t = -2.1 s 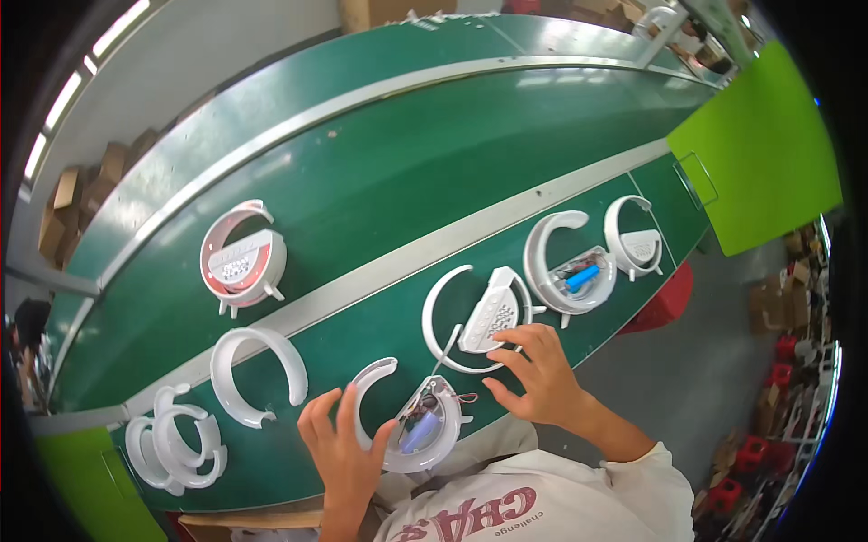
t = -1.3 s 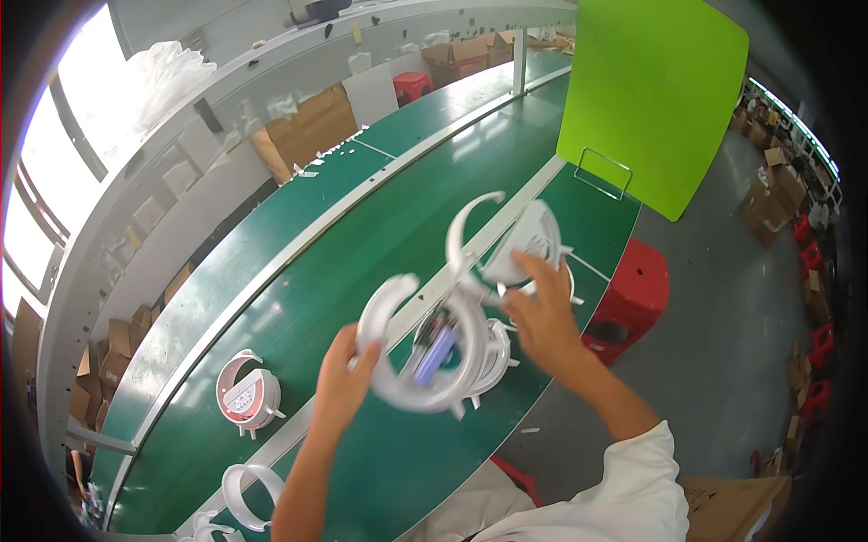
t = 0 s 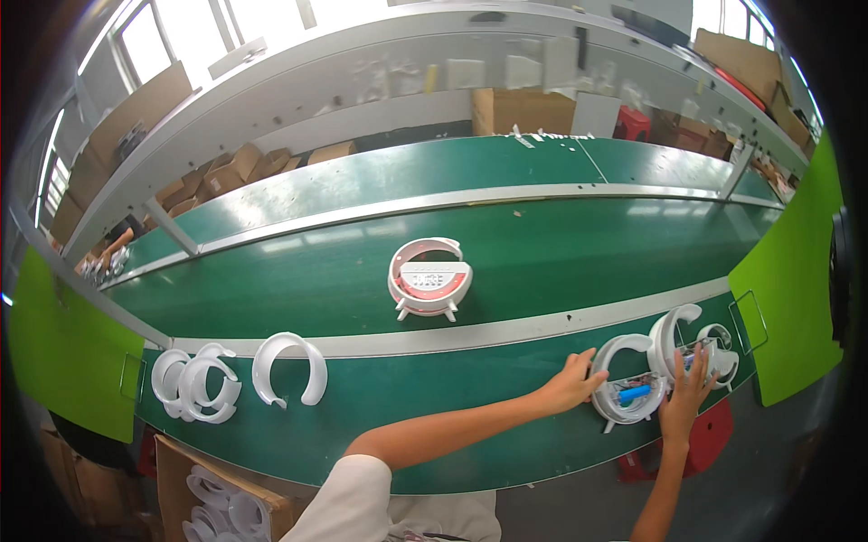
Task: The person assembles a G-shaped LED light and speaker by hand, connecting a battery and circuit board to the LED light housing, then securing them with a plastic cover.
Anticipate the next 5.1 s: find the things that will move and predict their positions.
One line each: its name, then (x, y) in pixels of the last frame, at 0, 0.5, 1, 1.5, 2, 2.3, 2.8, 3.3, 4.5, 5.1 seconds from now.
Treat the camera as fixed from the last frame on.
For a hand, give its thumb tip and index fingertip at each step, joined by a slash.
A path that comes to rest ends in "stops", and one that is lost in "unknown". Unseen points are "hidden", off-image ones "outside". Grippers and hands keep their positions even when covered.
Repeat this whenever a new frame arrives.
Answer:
pink-lit lamp housing with blue battery: (430, 283) (466, 283) (413, 368) (382, 429) (386, 428) (382, 420) (383, 421) (384, 416) (374, 414) (386, 421)
white G-shaped clock front cover: (430, 274) (466, 273) (416, 365) (382, 426) (491, 390) (481, 387) stops
left hand: (604, 373)/(592, 349) (423, 263)/(430, 272) (368, 358)/(381, 355) (338, 422)/(356, 412) (342, 424)/(343, 414) (343, 428)/(340, 405) (385, 456)/(386, 435) (403, 441)/(409, 430) (411, 425)/(411, 414) (275, 337)/(270, 336)
right hand: (667, 386)/(680, 352) (472, 308)/(501, 246) (440, 419)/(439, 345) (397, 480)/(389, 416) (548, 394)/(530, 384) (536, 400)/(556, 376) (419, 453)/(422, 434) (420, 445)/(427, 421) (430, 449)/(427, 428) (413, 468)/(399, 448)

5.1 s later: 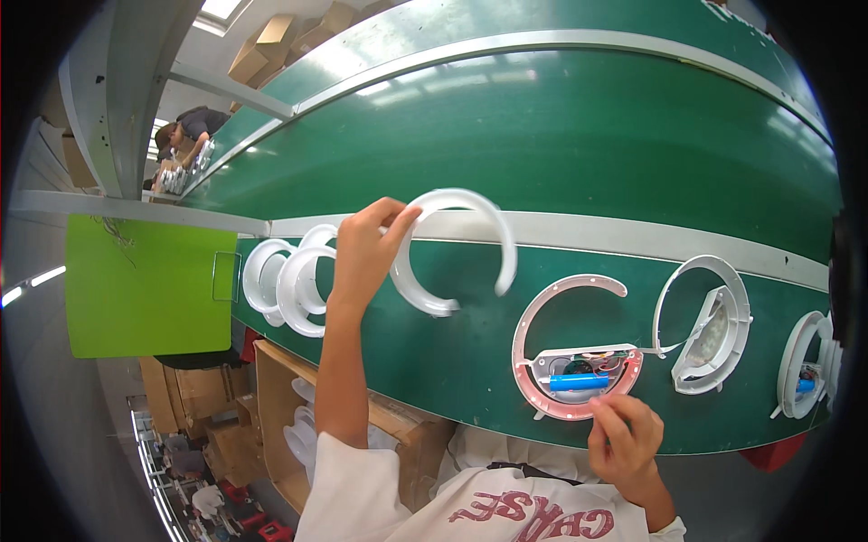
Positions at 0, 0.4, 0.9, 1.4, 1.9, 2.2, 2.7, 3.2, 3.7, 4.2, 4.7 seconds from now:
pink-lit lamp housing with blue battery: (578, 350) (576, 350) (576, 350) (576, 350) (575, 354) (573, 354) (586, 349) (568, 364) stops
translucent C-shaped diffuser cover: (453, 252) (518, 361) (552, 382) (550, 376) (549, 374) (540, 369) (553, 366) (559, 380) (570, 386) stops
left hand: (416, 211)/(405, 208) (454, 365)/(449, 354) (510, 361)/(508, 350) (506, 354)/(503, 345) (511, 354)/(507, 344) (503, 352)/(502, 343) (575, 429)/(590, 399) (570, 440)/(592, 419) (566, 449)/(596, 424) (559, 448)/(593, 424) (584, 442)/(598, 416)
right hand: (596, 421)/(595, 402) (517, 467)/(496, 449) (558, 457)/(555, 442) (560, 450)/(559, 434) (567, 443)/(565, 424) (563, 438)/(567, 418) (612, 434)/(612, 421) (631, 425)/(660, 420) (653, 419)/(675, 406) (660, 407)/(677, 398) (646, 431)/(666, 420)

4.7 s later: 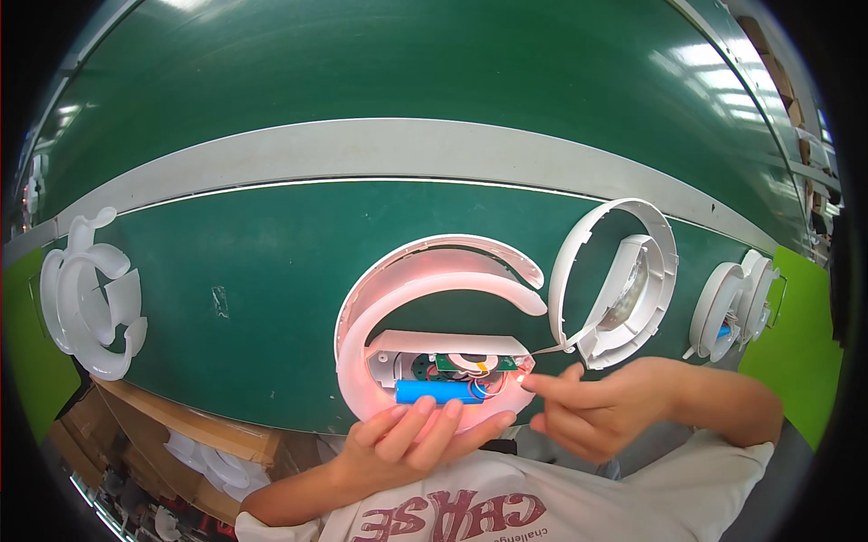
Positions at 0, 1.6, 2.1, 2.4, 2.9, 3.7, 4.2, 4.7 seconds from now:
pink-lit lamp housing with blue battery: (438, 339) (446, 377) (432, 379) (448, 369) (449, 371) (439, 387) (457, 398) (451, 401)
translucent C-shaped diffuser cover: (438, 352) (438, 379) (417, 379) (438, 369) (444, 365) (434, 392) (453, 403) (444, 403)
left hand: (481, 434)/(494, 408) (378, 344)/(384, 278) (399, 463)/(350, 366) (408, 458)/(359, 370) (390, 463)/(359, 362) (425, 458)/(365, 329) (419, 364)/(474, 312) (441, 386)/(460, 305)
right hand: (557, 409)/(582, 395) (475, 420)/(506, 341) (467, 445)/(499, 337) (495, 435)/(509, 335) (539, 431)/(518, 327) (490, 436)/(517, 344) (487, 435)/(510, 342) (475, 440)/(497, 345)

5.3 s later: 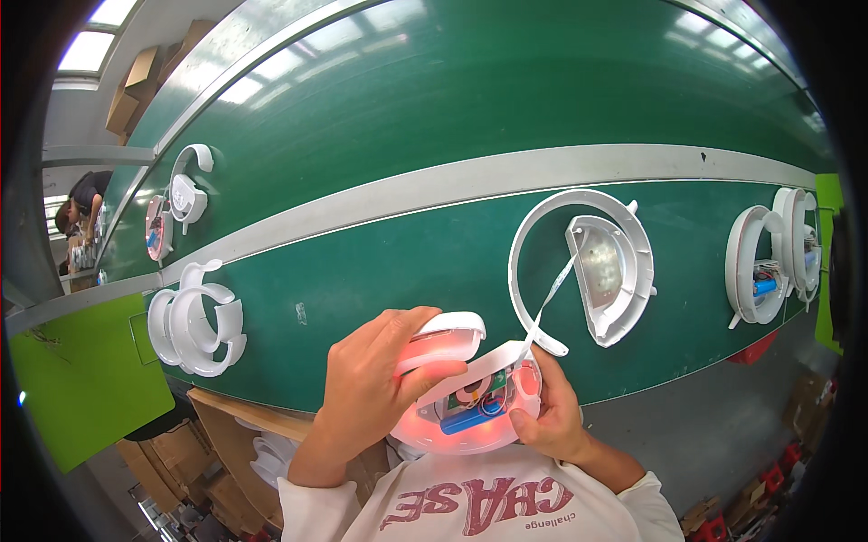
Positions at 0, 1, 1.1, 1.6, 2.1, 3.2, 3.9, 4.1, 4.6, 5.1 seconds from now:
pink-lit lamp housing with blue battery: (464, 385) (445, 370) (444, 370) (444, 368) (439, 377) (403, 351) (585, 46) (642, 55) stops
white G-shaped clock front cover: (583, 271) (583, 271) (583, 271) (583, 271) (583, 271) (578, 285) (679, 48) (703, 36) stops
translucent C-shaped diffuser cover: (461, 390) (443, 374) (442, 374) (442, 370) (436, 379) (398, 348) (579, 42) (638, 51) stops
pink-lit lamp housing with blue battery: (159, 228) (159, 228) (159, 228) (159, 228) (159, 228) (159, 228) (159, 228) (159, 228) (214, 188) (408, 356)
white G-shaped clock front cover: (190, 186) (190, 186) (190, 186) (190, 186) (190, 186) (190, 186) (190, 186) (190, 186) (361, 81) (549, 279)
left hand: (459, 366)/(437, 317) (361, 379)/(389, 347) (359, 374)/(391, 351) (364, 370)/(394, 349) (337, 331)/(376, 297) (361, 360)/(367, 323) (552, 43)/(539, 50) (296, 115)/(289, 96) (245, 169)/(247, 163) (367, 365)/(357, 353)
right hand: (507, 420)/(515, 341) (502, 407)/(508, 334) (498, 406)/(504, 337) (497, 393)/(498, 338) (485, 414)/(493, 351) (624, 261)/(644, 240) (702, 54)/(718, 52) (567, 13)/outside (445, 160)/(425, 73) (590, 349)/(565, 288)

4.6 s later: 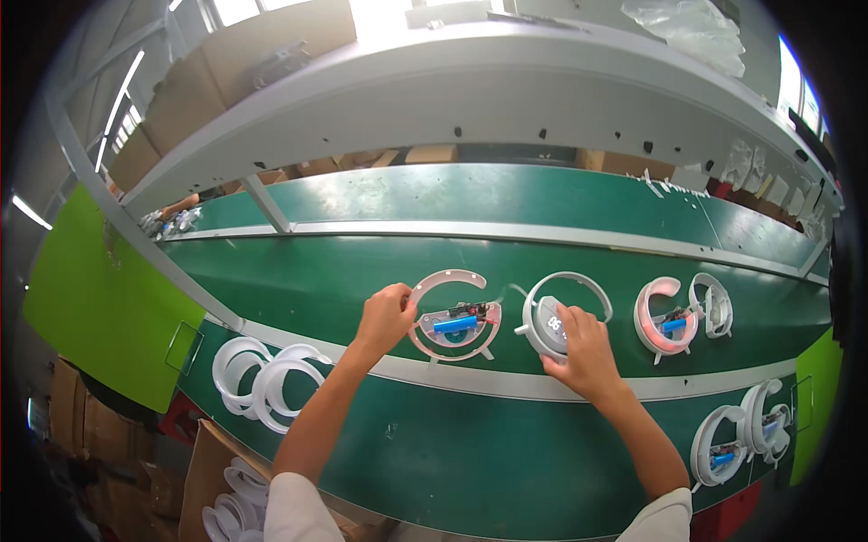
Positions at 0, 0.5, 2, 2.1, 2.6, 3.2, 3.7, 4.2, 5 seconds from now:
pink-lit lamp housing with blue battery: (453, 317) (488, 476) (488, 466) (489, 466) (480, 471) (490, 478) stops
white G-shaped clock front cover: (567, 316) (599, 432) (598, 442) stops
translucent C-shaped diffuser cover: (289, 394) (289, 394) (289, 394) (289, 394) (289, 394) (271, 401) (440, 502) (468, 509) (467, 500)
left hand: (413, 305)/(411, 302) (438, 478)/(433, 468) (510, 477)/(511, 467) (510, 477)/(511, 467) (508, 480)/(511, 460) (253, 376)/(243, 371) (411, 487)/(402, 460) (431, 491)/(435, 481) (433, 478)/(435, 470)
right hand: (548, 362)/(560, 310) (602, 488)/(597, 445) (523, 488)/(529, 473) (523, 489)/(528, 473) (532, 491)/(534, 474) (533, 507)/(530, 491) outside/(456, 537) outside/(491, 534) (491, 538)/(489, 523)

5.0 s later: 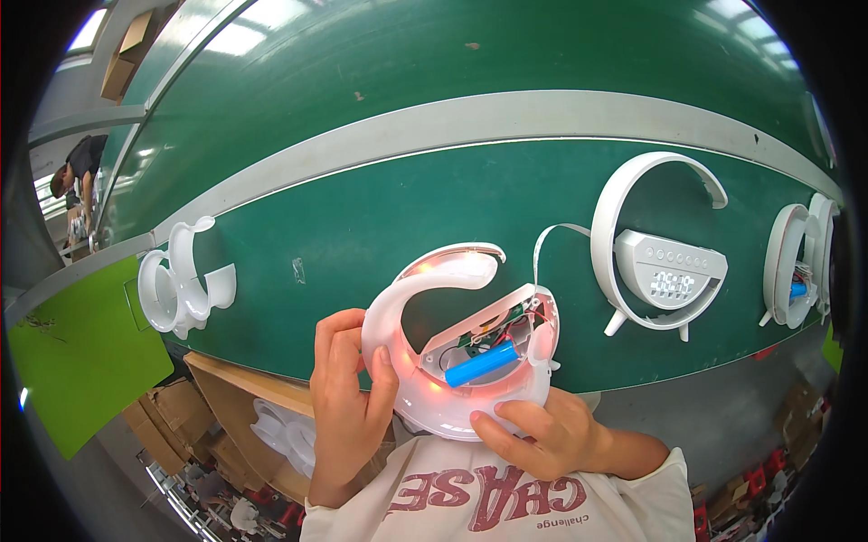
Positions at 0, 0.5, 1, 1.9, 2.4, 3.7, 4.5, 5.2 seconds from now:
pink-lit lamp housing with blue battery: (472, 333) (471, 333) (466, 329) (461, 325) (469, 313) (465, 323) (460, 328) (458, 331)
translucent C-shaped diffuser cover: (458, 347) (449, 349) (453, 342) (444, 344) (375, 349) (454, 336) (453, 340) (452, 347)
left hand: (382, 351)/(382, 335) (403, 377)/(382, 346) (499, 426)/(503, 397) (454, 429)/(476, 409) (404, 439)/(390, 415) (490, 420)/(512, 396) (401, 396)/(369, 365) (385, 373)/(374, 379)
right hand: (499, 427)/(487, 416) (492, 434)/(478, 418) (581, 357)/(573, 327) (551, 361)/(545, 309) (550, 361)/(544, 319) (567, 359)/(563, 336) (537, 399)/(519, 381) (524, 413)/(503, 398)

